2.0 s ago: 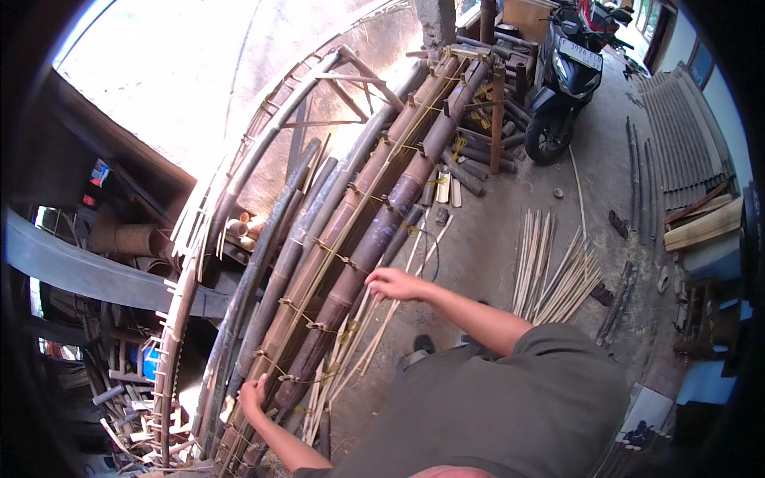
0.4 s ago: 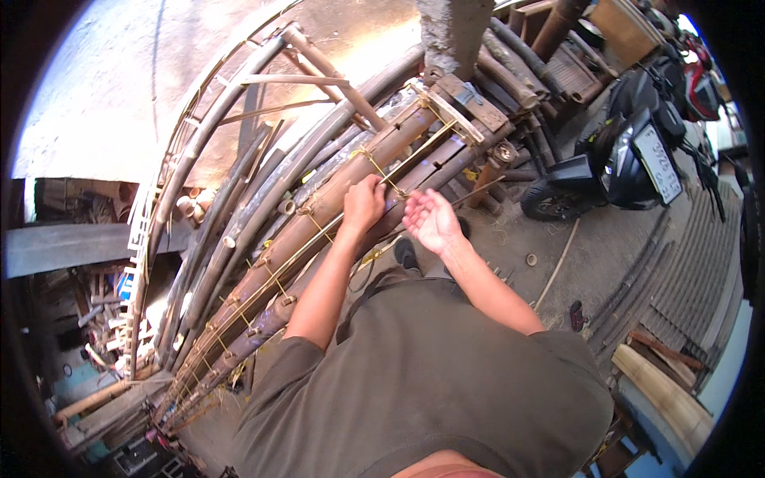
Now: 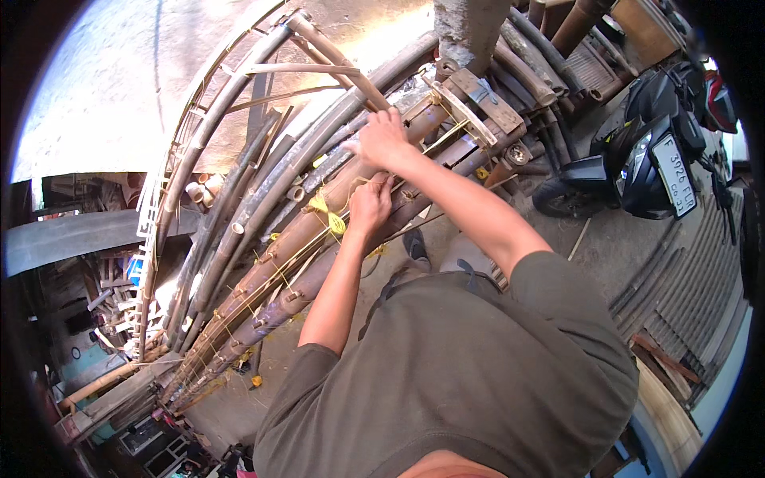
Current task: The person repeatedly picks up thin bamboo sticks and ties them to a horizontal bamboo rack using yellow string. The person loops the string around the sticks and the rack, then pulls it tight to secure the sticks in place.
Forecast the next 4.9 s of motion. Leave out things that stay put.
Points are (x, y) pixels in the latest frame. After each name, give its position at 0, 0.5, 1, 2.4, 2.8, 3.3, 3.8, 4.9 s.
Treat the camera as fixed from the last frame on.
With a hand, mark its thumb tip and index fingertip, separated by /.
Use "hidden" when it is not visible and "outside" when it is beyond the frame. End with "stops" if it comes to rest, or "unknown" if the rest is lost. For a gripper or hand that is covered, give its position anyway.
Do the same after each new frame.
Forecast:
thin bamboo stick: (323, 238) (355, 205) (354, 212) (401, 161) (272, 286) (267, 292) (265, 292) (247, 307)
yellow string with bundled ends: (373, 179) (389, 174) stops
yellow string with bundled ends: (329, 229) (329, 229) (329, 229) hidden (335, 239) (305, 248) (329, 242) (325, 233)
left hand: (389, 181)/(385, 177) (357, 129)/(367, 134) (438, 129)/(432, 128) (384, 89)/(375, 87) (327, 237)/(327, 229) (330, 225)/(331, 220) (305, 200)/(316, 202) (285, 269)/(288, 262)
right hand: (342, 158)/(356, 155) (398, 242)/(412, 243) (485, 166)/(477, 162) (458, 196)/(462, 194) (369, 280)/(373, 267) (277, 221)/(292, 206) (343, 285)/(355, 285) (240, 257)/(253, 262)

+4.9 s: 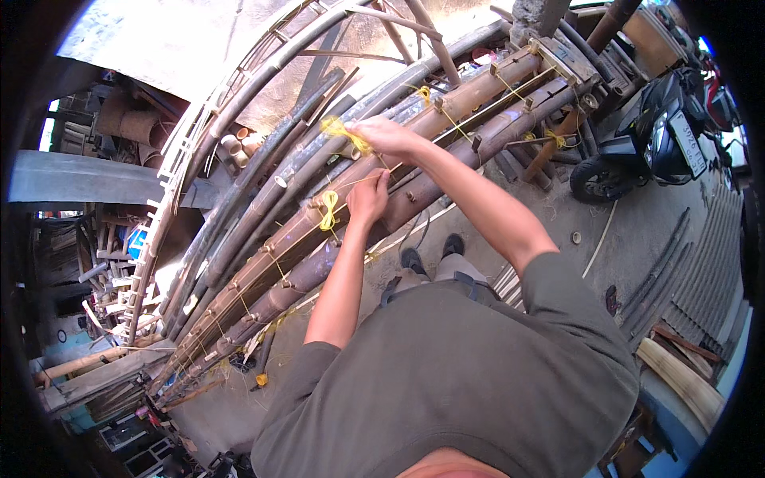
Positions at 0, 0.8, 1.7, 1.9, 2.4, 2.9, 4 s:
thin bamboo stick: (314, 229) (377, 178) (280, 240) (281, 261) (315, 230) (288, 255) (236, 302)
yellow string with bundled ends: (380, 164) (389, 179) stops
yellow string with bundled ends: (327, 221) hidden (328, 212) (328, 209) (342, 221) (357, 199) (357, 199)
left hand: (385, 176)/(384, 174) (350, 134)/(349, 137) (335, 216)/(335, 211) (327, 218)/(330, 215) (297, 168)/(300, 165) (281, 257)/(280, 250) (270, 212)/(273, 211)
right hand: (351, 134)/(359, 151) (510, 196)/(496, 192) (291, 198)/(311, 190) (290, 219)/(302, 230) (346, 288)/(356, 282) (314, 275)/(305, 278) (277, 335)/(286, 328)

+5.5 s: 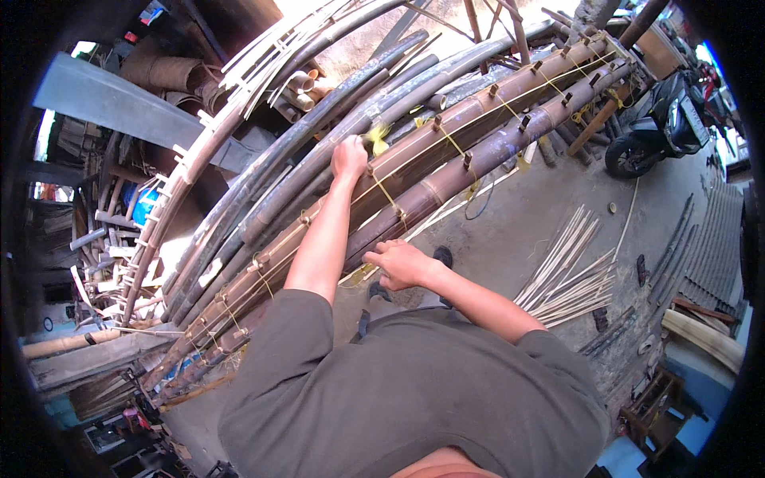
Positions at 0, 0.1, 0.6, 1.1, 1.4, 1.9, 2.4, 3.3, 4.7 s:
yellow string with bundled ends: (306, 220) (302, 221) (281, 227) (322, 243) (316, 237) (266, 286) stops
yellow string with bundled ends: (264, 280) (264, 280) (264, 280) (264, 280) (268, 282) (274, 287) (263, 277) (273, 285) (233, 311)
left hand: (359, 140)/(360, 141) (352, 145)/(353, 147) (328, 231)/(323, 221) (318, 228)/(321, 231) (293, 180)/(302, 180) (265, 260)/(264, 259) (272, 271)/(277, 267) (238, 239)/(239, 234) (229, 253)/(233, 250)
right hand: (383, 275)/(371, 261) (369, 288)/(355, 272) (284, 230)/(285, 242) (325, 294)/(343, 294) (323, 299)/(340, 296) (301, 305)/(293, 308) (238, 257)/(255, 250) (312, 305)/(302, 307) (250, 358)/(250, 350)

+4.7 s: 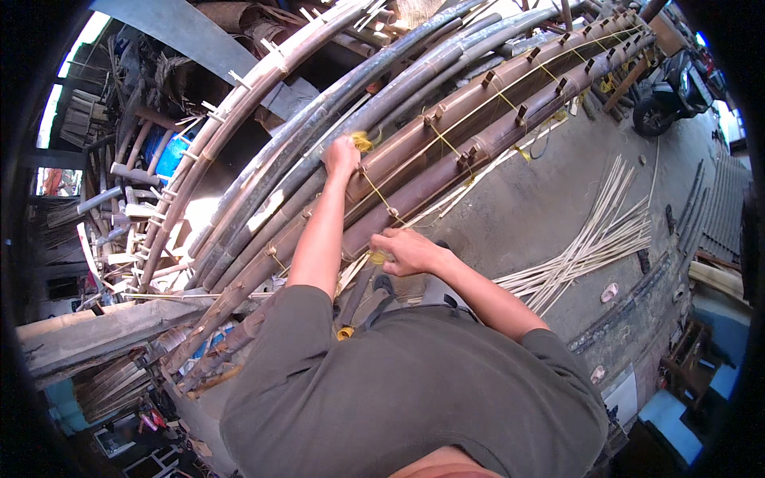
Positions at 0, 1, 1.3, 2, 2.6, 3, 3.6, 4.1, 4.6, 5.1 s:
yellow string with bundled ends: (377, 191) (415, 160) stops
yellow string with bundled ends: hidden (313, 252) (328, 234) (338, 227) (338, 227) (338, 227) hidden hidden hidden hidden
yellow string with bundled ends: (302, 252) (302, 252) (303, 253) (304, 257) (286, 256) (301, 254) hidden hidden hidden hidden
left hand: (350, 138)/(350, 139) (329, 231)/(329, 231) (298, 187)/(308, 189) (288, 265)/(291, 261) (291, 264)/(298, 261) (256, 209)/(266, 210) (356, 176)/(363, 163) (578, 244)/(566, 258) (593, 219)/(574, 232) (527, 224)/(525, 209)
right hand: (387, 266)/(388, 254) (311, 261)/(327, 267) (328, 291)/(346, 292) (321, 275)/(310, 286) (254, 286)/(273, 298) (308, 315)/(321, 315) (463, 289)/(462, 292) (587, 257)/(559, 244) (577, 214)/(583, 214) (547, 264)/(545, 269)

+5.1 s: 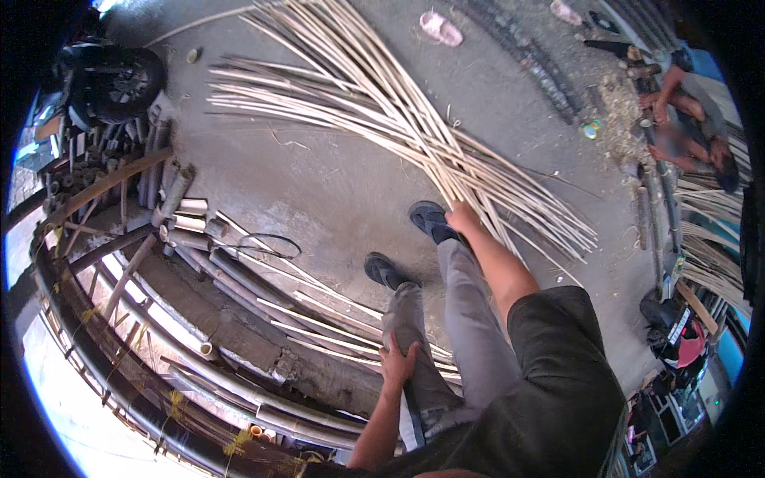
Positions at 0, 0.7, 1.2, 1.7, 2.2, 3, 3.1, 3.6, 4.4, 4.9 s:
thin bamboo stick: (440, 179) (441, 147) hidden outside (224, 417) (106, 393) (106, 390) (87, 364) (84, 364) (65, 331)
left hand: (412, 345)/(390, 334) (409, 342)/(381, 335) (283, 408)/(247, 392) outside outside (65, 323)/(69, 323) (64, 314)/(68, 314) (66, 309)/(71, 308) (64, 306)/(70, 302) (76, 326)/(81, 324)
right hand: (448, 215)/(454, 210) (477, 201)/(485, 194) unknown

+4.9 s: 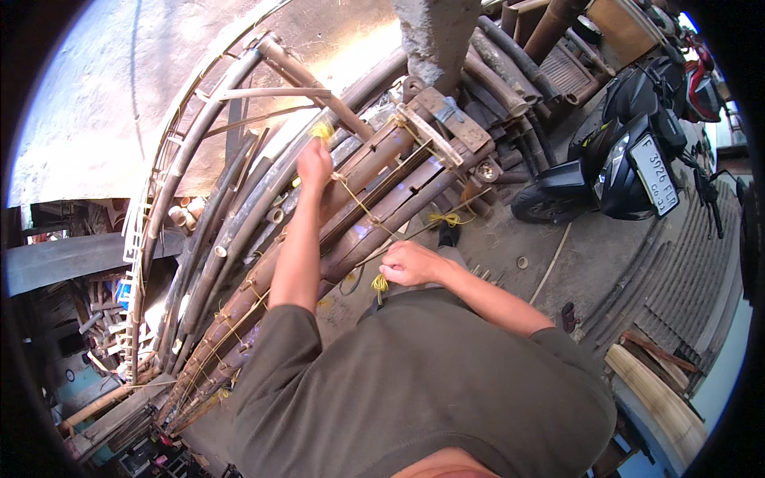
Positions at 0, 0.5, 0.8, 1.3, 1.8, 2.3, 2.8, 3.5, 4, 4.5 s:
thin bamboo stick: (329, 222) (327, 233) (317, 234) (300, 248) (300, 248) (253, 302) (248, 313) (248, 313) (224, 331) (256, 294)
yellow string with bundled ends: (424, 142) (429, 145) (403, 146) (427, 143) (429, 137) stops
yellow string with bundled ends: (264, 298) (264, 298) (264, 298) (264, 298) (264, 298) (264, 298) (264, 298) (266, 294) (248, 295) (263, 295)
left hand: (326, 141)/(327, 143) (425, 157)/(415, 155) (421, 148)/(420, 152) (388, 97)/(397, 101) (297, 169)/(290, 164) (311, 246)/(310, 237) (302, 244)/(308, 243) (255, 273)/(255, 266) (266, 284)/(271, 279) (237, 239)/(241, 237)
right hand: (389, 266)/(399, 264) (444, 163)/(430, 162) (378, 121)/(389, 118) (434, 209)/(447, 217) (368, 279)/(364, 270) (259, 273)/(270, 265) (324, 308)/(340, 306) (296, 310)/(289, 312) (225, 293)/(239, 297) (360, 301)/(346, 302)

